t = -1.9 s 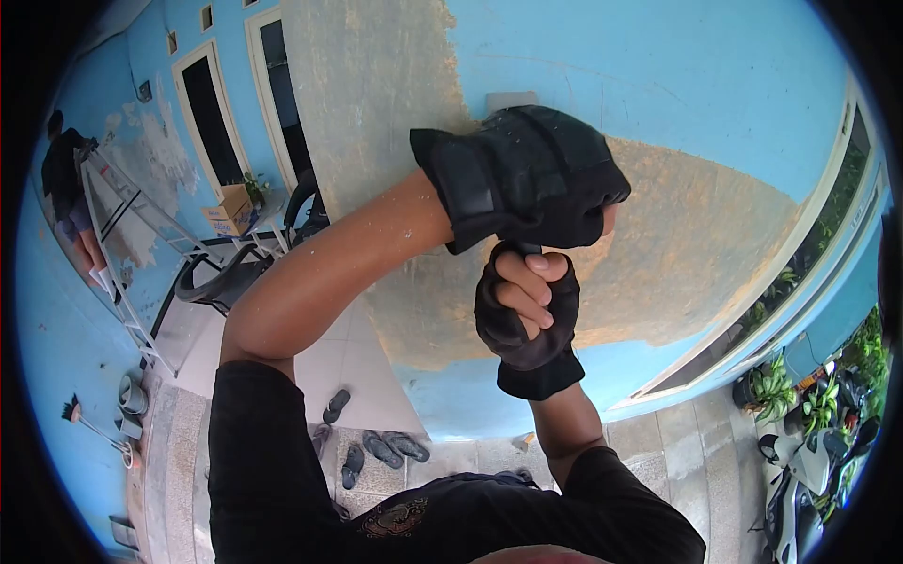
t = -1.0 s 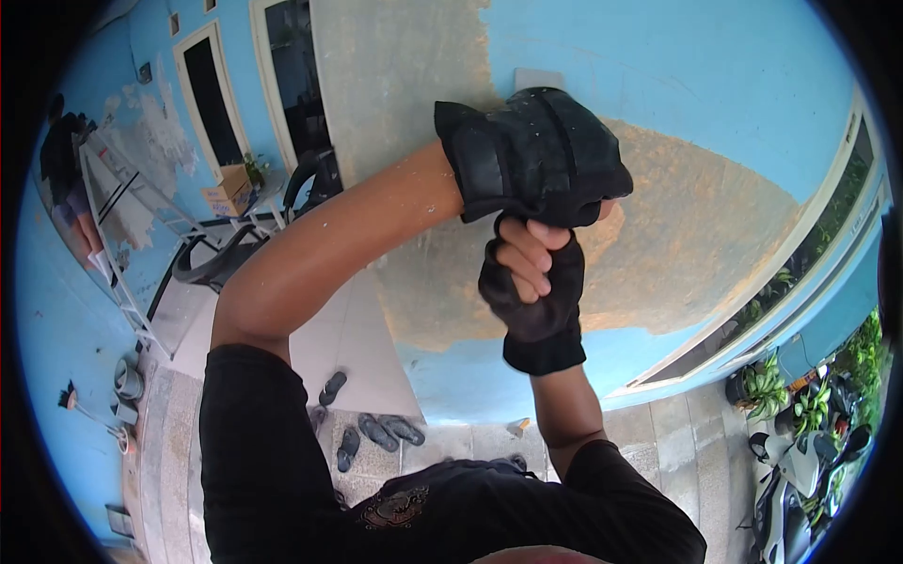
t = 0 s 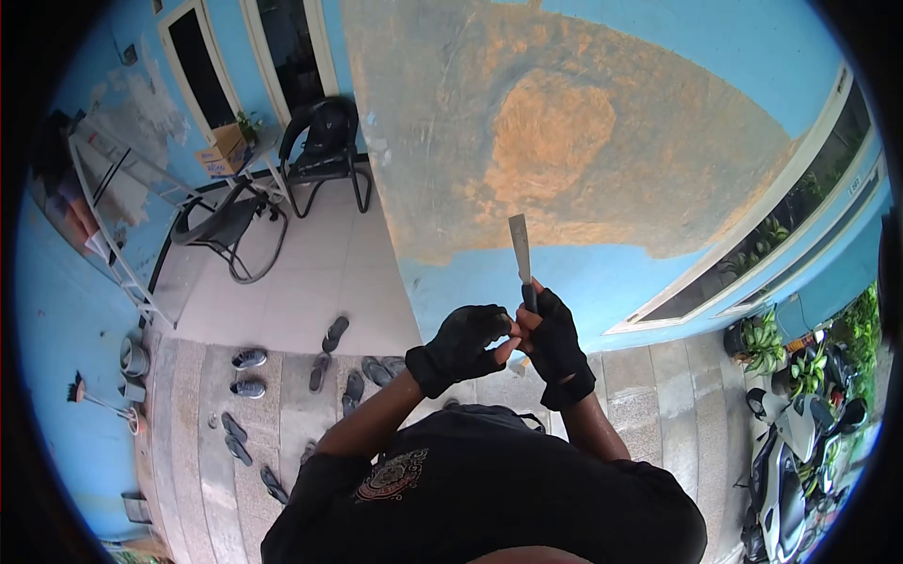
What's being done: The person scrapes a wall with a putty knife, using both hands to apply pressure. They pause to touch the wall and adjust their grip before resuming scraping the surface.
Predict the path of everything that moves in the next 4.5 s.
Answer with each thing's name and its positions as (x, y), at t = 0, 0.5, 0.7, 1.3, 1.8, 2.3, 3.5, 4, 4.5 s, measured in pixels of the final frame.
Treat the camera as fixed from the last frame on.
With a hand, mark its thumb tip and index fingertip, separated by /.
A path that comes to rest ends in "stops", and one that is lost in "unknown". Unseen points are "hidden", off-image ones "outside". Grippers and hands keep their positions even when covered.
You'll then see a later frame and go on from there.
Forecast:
putty knife with black handle: (525, 268) (577, 360) (601, 403) (634, 428) (599, 353) (588, 304) (581, 36) (546, 8) (564, 75)
left hand: (514, 342)/(513, 336) (565, 421)/(563, 419) (590, 462)/(587, 458) (621, 489)/(618, 486) (595, 406)/(585, 408) (581, 346)/(575, 349) (667, 157)/(661, 125) (618, 119)/(618, 93) (617, 208)/(642, 188)
right hand: (519, 311)/(520, 278) (572, 405)/(573, 368) (587, 444)/(593, 412) (618, 467)/(623, 434) (592, 397)/(590, 368) (584, 343)/(579, 325) (625, 143)/(612, 132) (612, 106)/(626, 113) (582, 193)/(581, 195)

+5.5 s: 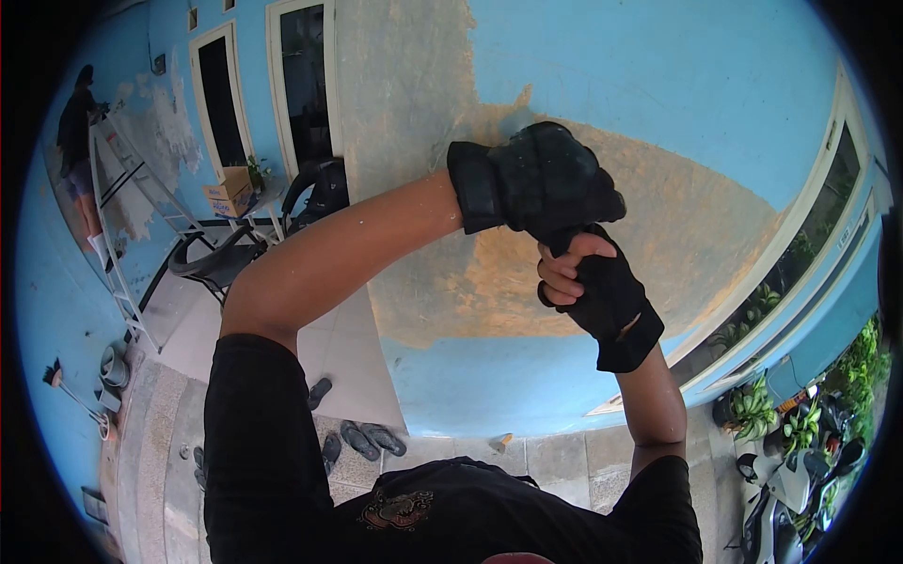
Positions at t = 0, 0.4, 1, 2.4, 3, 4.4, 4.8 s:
putty knife with black handle: (522, 121) (524, 114) (521, 110) (596, 301) (570, 360) (585, 454) (563, 462)
left hand: (601, 249)/(593, 209) (612, 233)/(586, 196) (613, 222)/(595, 196) (551, 358)/(551, 349) (573, 384)/(565, 390) (589, 474)/(581, 483) (584, 475)/(585, 477)
right hand: (564, 259)/(574, 252) (570, 222)/(565, 232) (585, 195)/(551, 236) (579, 336)/(591, 305) (568, 407)/(598, 367) (603, 495)/(596, 464) (599, 468)/(585, 441)

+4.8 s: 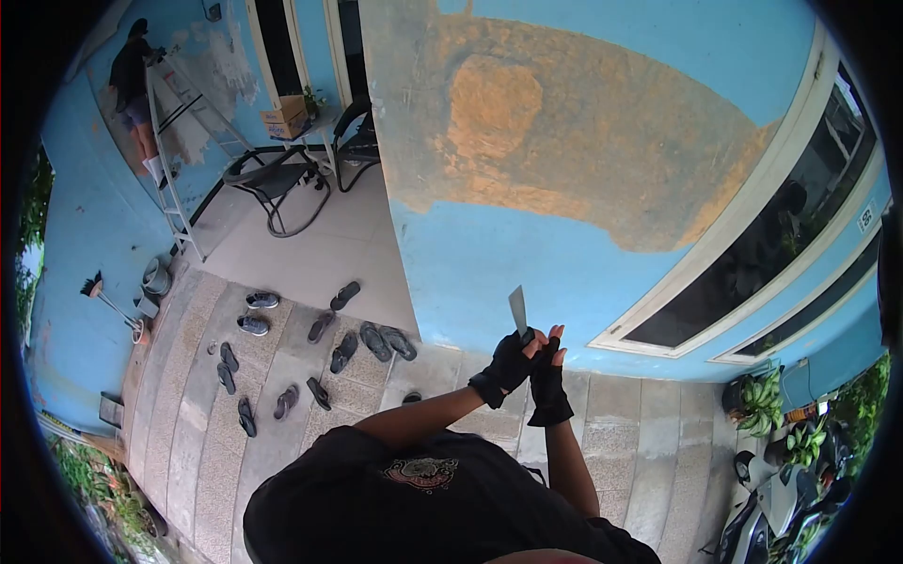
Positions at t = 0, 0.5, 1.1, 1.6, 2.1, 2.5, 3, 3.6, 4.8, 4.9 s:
putty knife with black handle: (521, 321) (458, 260) (430, 119) (449, 48) stops
left hand: (539, 339)/(543, 346) (472, 274)/(498, 272) (432, 103)/(457, 124) (443, 24)/(463, 48) (447, 31)/(462, 49) stops
right hand: (560, 345)/(557, 324) (465, 297)/(466, 295) (431, 167)/(432, 147) (452, 84)/(456, 77) (456, 85)/(461, 85) (449, 82)/(453, 84) (444, 82)/(449, 83) (446, 81)/(454, 89) (443, 82)/(449, 82) (447, 88)/(455, 92)

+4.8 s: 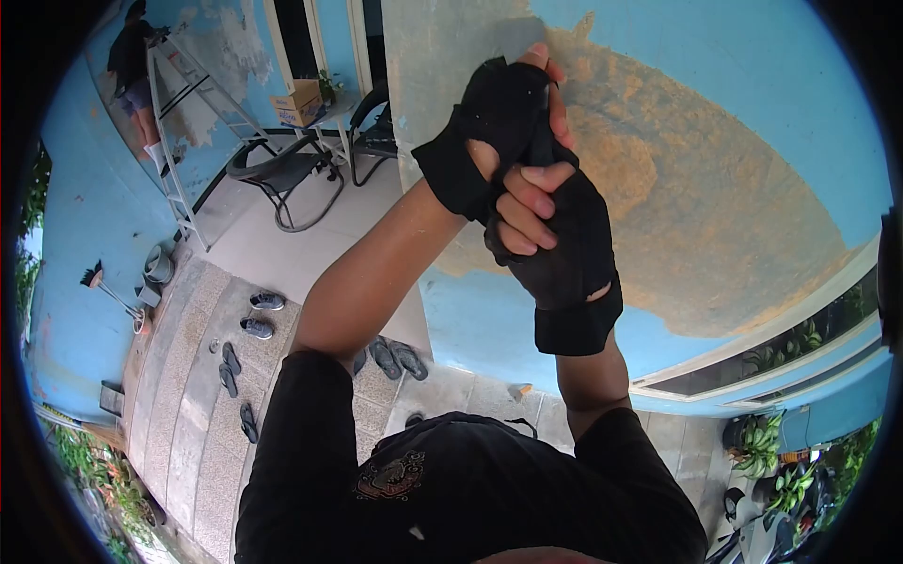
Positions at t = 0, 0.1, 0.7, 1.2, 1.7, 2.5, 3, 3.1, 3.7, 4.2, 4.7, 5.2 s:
putty knife with black handle: (543, 99) (545, 107) (547, 96) (548, 105) (546, 103) (549, 93) (499, 222) (503, 242) (439, 273) (540, 266) (549, 168) (550, 46)
left hand: (540, 50)/(557, 81) (543, 59)/(558, 89) (541, 40)/(561, 72) (545, 50)/(562, 78) (539, 45)/(558, 73) (546, 52)/(565, 80) (489, 201)/(516, 197) (475, 256)/(498, 249) (436, 279)/(489, 285) (470, 360)/(490, 351) (599, 210)/(621, 174) (592, 183)/(612, 152)
right hand: (537, 171)/(548, 174) (542, 184)/(556, 198) (548, 166)/(561, 167) (549, 169)/(565, 147) (550, 166)/(566, 144) (560, 160)/(572, 163) (506, 292)/(499, 237) (498, 311)/(500, 261) (458, 318)/(466, 278) (529, 312)/(531, 283) (575, 195)/(599, 212) (578, 177)/(599, 207)

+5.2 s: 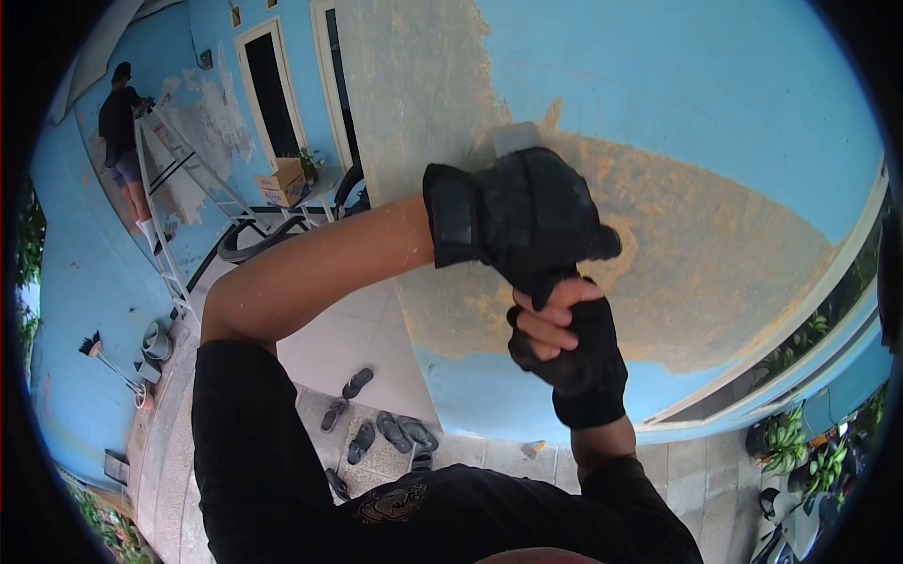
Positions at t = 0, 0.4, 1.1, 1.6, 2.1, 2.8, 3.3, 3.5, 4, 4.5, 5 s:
putty knife with black handle: (519, 140) (515, 134) (507, 148) (502, 148) (496, 150) (499, 141) (559, 331) (542, 351) (446, 393) (497, 428) (591, 406)
left hand: (573, 277)/(589, 239) (575, 278)/(597, 238) (582, 261)/(601, 240) (589, 232)/(591, 230) (584, 249)/(566, 249) (575, 233)/(586, 219) (500, 404)/(522, 392) (491, 407)/(509, 392) (413, 417)/(480, 426) (398, 492)/(417, 485) (468, 494)/(488, 486)
right hand: (559, 272)/(582, 300) (565, 252)/(571, 286) (548, 289)/(559, 299) (552, 286)/(564, 299) (549, 288)/(562, 304) (544, 264)/(548, 288) (548, 381)/(554, 336) (529, 398)/(542, 356) (445, 436)/(459, 396) (462, 461)/(493, 429) (570, 443)/(581, 398)

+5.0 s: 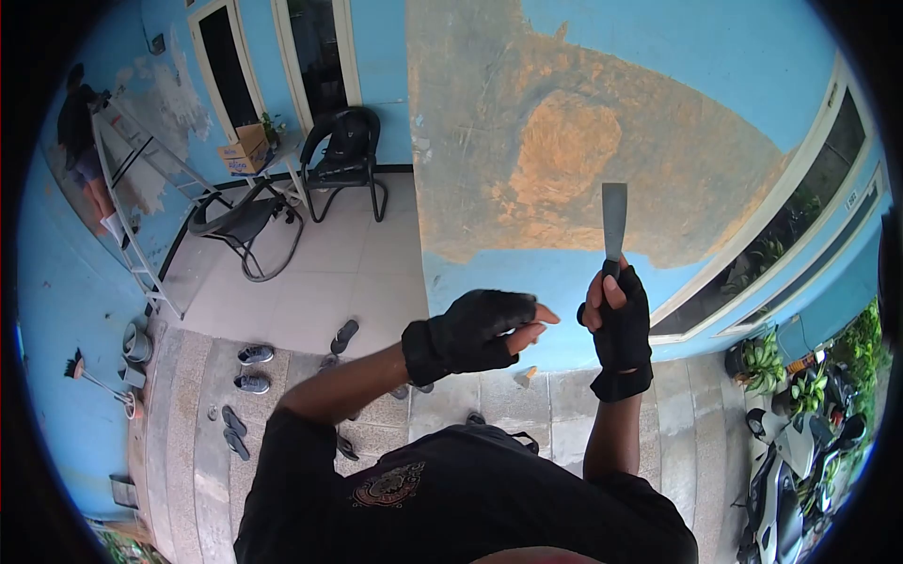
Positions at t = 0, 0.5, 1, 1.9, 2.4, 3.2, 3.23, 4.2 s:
putty knife with black handle: (614, 247) (563, 112) (558, 40) (541, 40) hidden hidden hidden (573, 269)
left hand: (535, 334)/(551, 321) (619, 202)/(612, 185) (632, 114)/(610, 106) (622, 106)/(601, 105) (629, 109)/(597, 112) (575, 162)/(590, 142) (567, 177)/(581, 160) (525, 345)/(538, 340)
right hand: (606, 276)/(601, 248) (581, 217)/(567, 215) (587, 142)/(587, 138) (590, 121)/(615, 142) (583, 123)/(610, 143) (566, 179)/(563, 189) (570, 184)/(561, 188) (582, 296)/(568, 273)

